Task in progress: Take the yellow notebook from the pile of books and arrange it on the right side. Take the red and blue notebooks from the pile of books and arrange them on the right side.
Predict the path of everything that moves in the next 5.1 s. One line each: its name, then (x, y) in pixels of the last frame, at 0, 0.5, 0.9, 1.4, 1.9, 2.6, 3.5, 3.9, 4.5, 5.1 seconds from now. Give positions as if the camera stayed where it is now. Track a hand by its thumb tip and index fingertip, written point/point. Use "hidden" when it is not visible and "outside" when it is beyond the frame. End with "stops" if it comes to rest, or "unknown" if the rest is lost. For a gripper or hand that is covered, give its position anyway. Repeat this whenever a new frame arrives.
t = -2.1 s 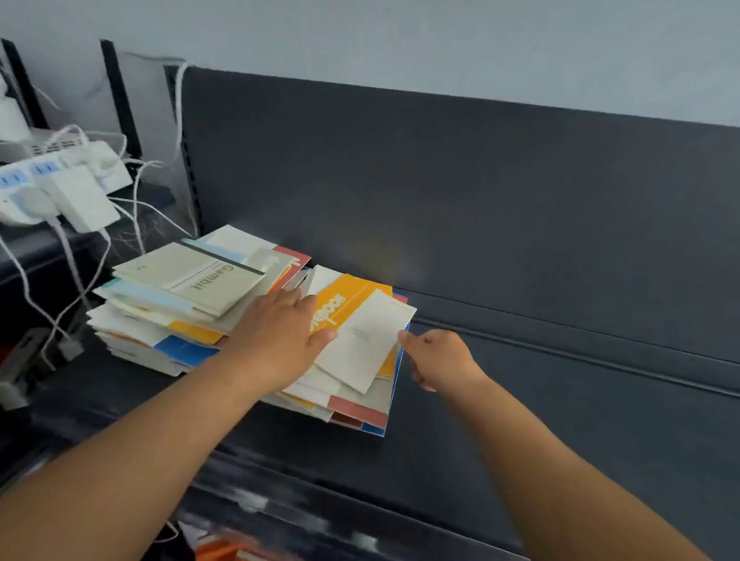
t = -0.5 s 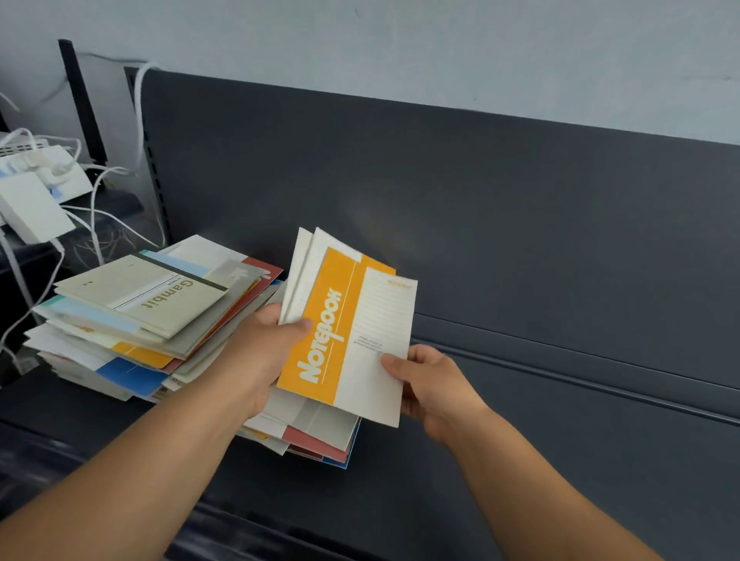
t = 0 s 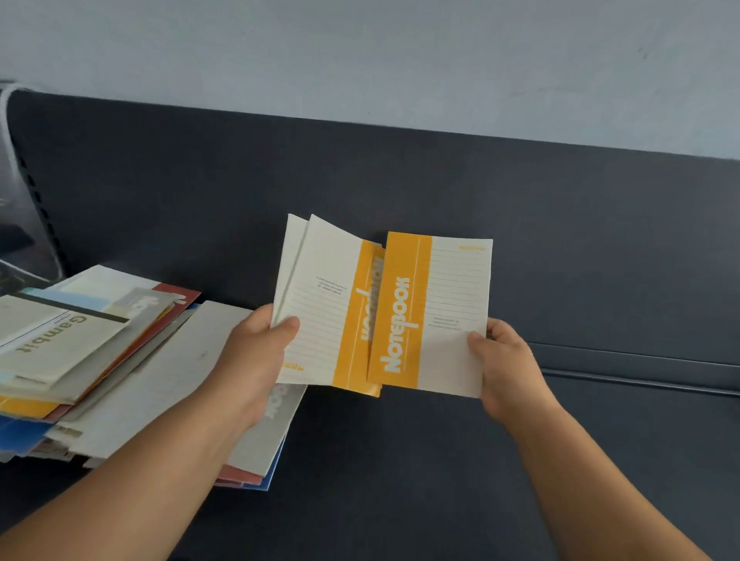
small yellow and white notebook: (431, 313) (521, 324) (568, 408) (542, 427) (566, 405) (632, 417) hidden hidden hidden hidden
small yellow and white notebook: (331, 310) (440, 322) (491, 334) (561, 335) (544, 335) (588, 412) hidden hidden hidden hidden
small grey and white notebook: (289, 260) (381, 261) (415, 267) (471, 299) (472, 323) (499, 368) (547, 427) (571, 427) stops
small grey and white notebook: (264, 426) (264, 426) (264, 426) (264, 426) (264, 426) (264, 426) (264, 426) (264, 426) (241, 397) (284, 381)
large red and white notebook: (173, 376) (173, 376) (173, 376) (173, 376) (173, 376) (173, 376) (173, 376) (173, 376) (173, 376) (242, 383)
left hand: (294, 315)/(310, 307) (387, 321)/(403, 313) (421, 325)/(439, 319) (520, 360)/(517, 349) (513, 370)/(519, 366) (489, 364)/(500, 362) (592, 496)/(525, 397) (441, 414)/(410, 351) (232, 408)/(215, 363) (220, 363)/(223, 323)
right hand: (471, 335)/(460, 324) (563, 347)/(545, 331) (608, 353)/(585, 353) (514, 349)/(506, 318) (562, 395)/(557, 393) (637, 418)/(637, 407) (577, 424)/(588, 400) (478, 403)/(487, 362) (291, 389)/(298, 401) (333, 392)/(334, 377)

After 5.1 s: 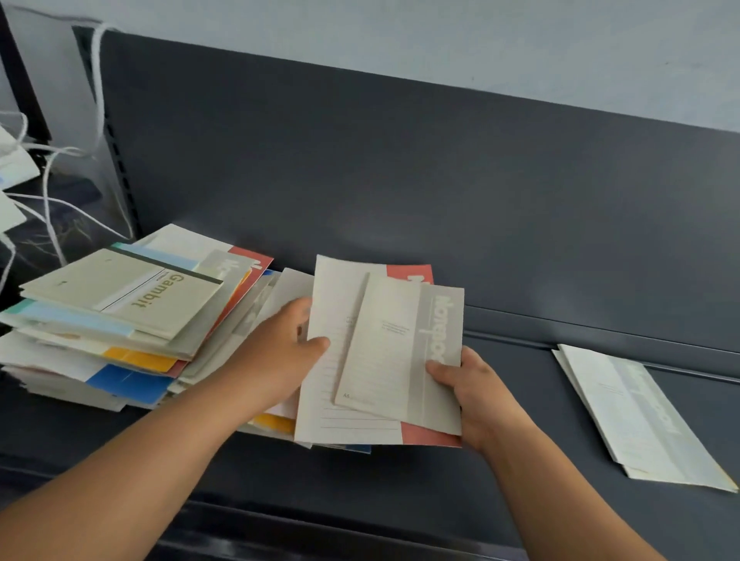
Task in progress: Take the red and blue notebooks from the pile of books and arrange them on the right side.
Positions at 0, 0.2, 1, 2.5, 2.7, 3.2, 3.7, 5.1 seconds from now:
small grey and white notebook: (404, 352) (518, 348) (630, 414) (636, 412) stops
large red and white notebook: (341, 350) (492, 342) (595, 365) (526, 379) stops
large blue and white notebook: hidden (511, 399) (511, 399) (336, 353) (332, 350) (478, 379) (473, 389) (473, 389)
small grey and white notebook: hidden hidden hidden hidden hidden (319, 369) (319, 369) (208, 282)
pair of small yellow and white notebooks: hidden hidden hidden hidden hidden (315, 305) (315, 305) (330, 345)
left hand: (331, 330)/(324, 291) (451, 336)/(457, 328) (483, 328)/(503, 327) (309, 354)/(285, 326) (311, 350)/(290, 311) (325, 362)/(309, 321) (331, 399)/(303, 327) (154, 273)/(167, 273)
right hand: (425, 365)/(423, 351) (556, 368)/(549, 348) (668, 423)/(684, 397) (365, 353)/(380, 353) (379, 355)/(385, 358) (513, 371)/(508, 367) (447, 366)/(454, 342) (356, 346)/(366, 340)

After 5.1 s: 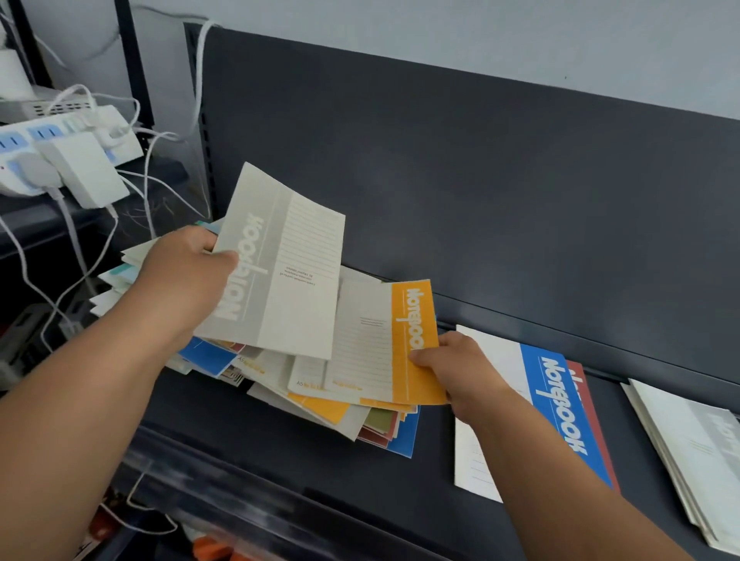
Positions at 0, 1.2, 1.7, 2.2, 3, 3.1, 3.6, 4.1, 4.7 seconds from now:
small grey and white notebook: (277, 266) (413, 358) (588, 378) (720, 408) outside (720, 468) (734, 471) (738, 376) (677, 466)
pair of small yellow and white notebooks: (382, 342) (432, 287) (522, 353) (655, 388) (709, 474) (697, 471) (670, 452) stops
left hand: (232, 252)/(243, 254) (350, 320)/(351, 296) (513, 348)/(526, 344) (627, 356)/(642, 358) (697, 443)/(690, 416) (698, 446)/(678, 404) (696, 422)/(678, 374) outside/(729, 372) (699, 458)/(662, 410)
right hand: (407, 347)/(418, 342) (447, 353)/(447, 338) (640, 390)/(629, 366) outside outside outside outside outside outside

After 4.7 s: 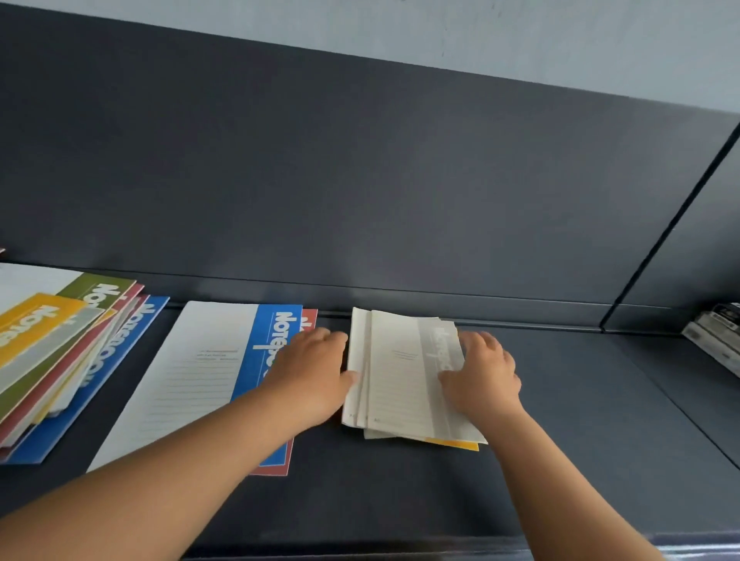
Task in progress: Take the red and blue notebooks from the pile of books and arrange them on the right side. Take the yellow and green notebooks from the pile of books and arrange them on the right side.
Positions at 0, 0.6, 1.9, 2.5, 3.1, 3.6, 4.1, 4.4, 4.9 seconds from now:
small grey and white notebook: (419, 376) (435, 377) (435, 377) (435, 377) (435, 377) (435, 377) (435, 377) hidden hidden
small yellow and grey notebook bundle: (29, 327) (29, 327) (154, 300) (197, 341) (153, 351) (227, 324) (427, 334) (438, 363) (388, 370)
large olive green and white notebook: (69, 291) (69, 291) (69, 291) (87, 342) (58, 370) (137, 345) (226, 343) (229, 373) (211, 378)
left hand: (358, 365)/(345, 332) (38, 296)/(29, 248) outside outside outside (16, 331)/(41, 318) (162, 328)/(162, 327) (176, 354)/(174, 341) (144, 348)/(133, 286)
right hand: (444, 371)/(455, 335) (170, 308)/(192, 272) (44, 297)/(34, 294) (128, 331)/(144, 334) (106, 347)/(124, 336) (221, 334)/(217, 319) (441, 342)/(446, 331) (455, 368)/(466, 351) (351, 337)/(375, 308)

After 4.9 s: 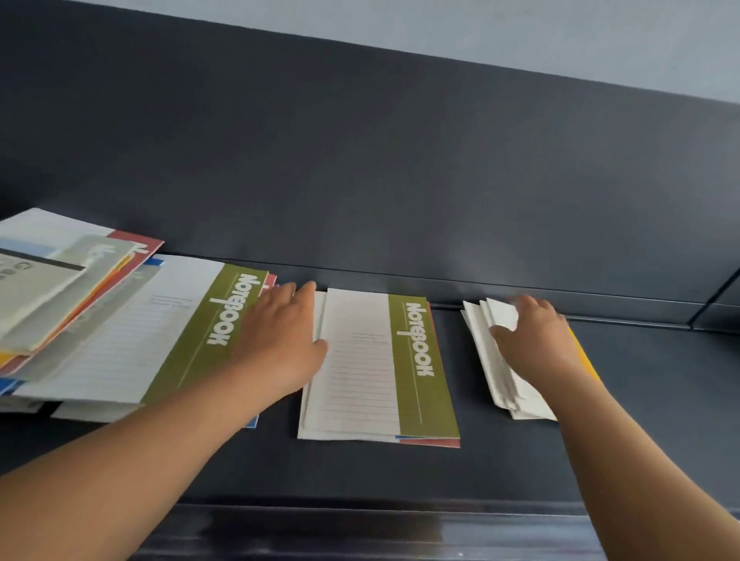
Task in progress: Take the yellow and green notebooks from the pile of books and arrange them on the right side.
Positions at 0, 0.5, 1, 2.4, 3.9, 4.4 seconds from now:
large olive green and white notebook: (156, 330) (156, 330) (196, 331) (336, 348) stops
small yellow and white notebook: hidden hidden hidden (189, 336) (255, 351) (259, 327)
large red and white notebook: hidden hidden hidden (194, 286) (186, 328) (200, 307)
left hand: (327, 332)/(308, 277) (177, 338)/(165, 290) (193, 398)/(195, 318) (178, 403)/(177, 310) (161, 307)/(173, 301) (174, 318)/(196, 321)
right hand: (497, 327)/(511, 302) (237, 314)/(254, 301) (240, 334)/(263, 329) (210, 332)/(232, 337) (273, 354)/(274, 339) (286, 331)/(280, 310)

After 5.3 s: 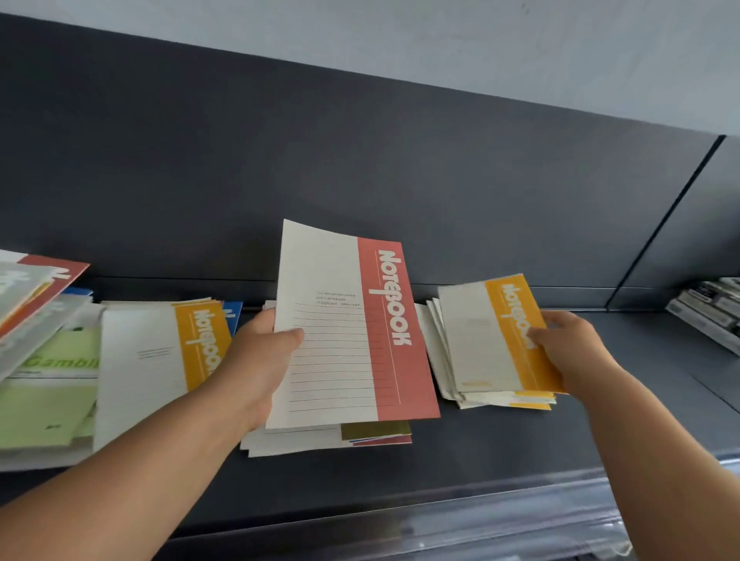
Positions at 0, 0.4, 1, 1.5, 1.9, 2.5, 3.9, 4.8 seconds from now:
small yellow and white notebook: (497, 335) (485, 354) (508, 398) (508, 398) (508, 398) hidden hidden hidden
large red and white notebook: (349, 327) (340, 326) (260, 319) (293, 356) (322, 370) stops
small grey and yellow notebook bundle: hidden hidden (351, 345) (445, 322) (498, 331) (492, 354) (423, 353) (423, 353)
small yellow and white notebook: (160, 364) (160, 364) (160, 364) (160, 364) (160, 364) (160, 364) (153, 371) (112, 375)
light green Gambit notebook: (49, 387) (49, 387) (49, 387) (49, 387) (49, 387) (49, 387) (49, 387) (151, 448)
left hand: (298, 327)/(311, 310) (291, 330)/(301, 313) (198, 311)/(217, 296) (245, 340)/(258, 332) (340, 358)/(314, 304) (349, 360)/(333, 311) (123, 404)/(93, 340) (137, 350)/(126, 341)
right hand: (530, 334)/(527, 317) (479, 325)/(487, 322) (372, 338)/(361, 325) (478, 321)/(465, 311) (525, 328)/(516, 321) (504, 339)/(509, 320) (215, 359)/(250, 322) (186, 354)/(220, 332)

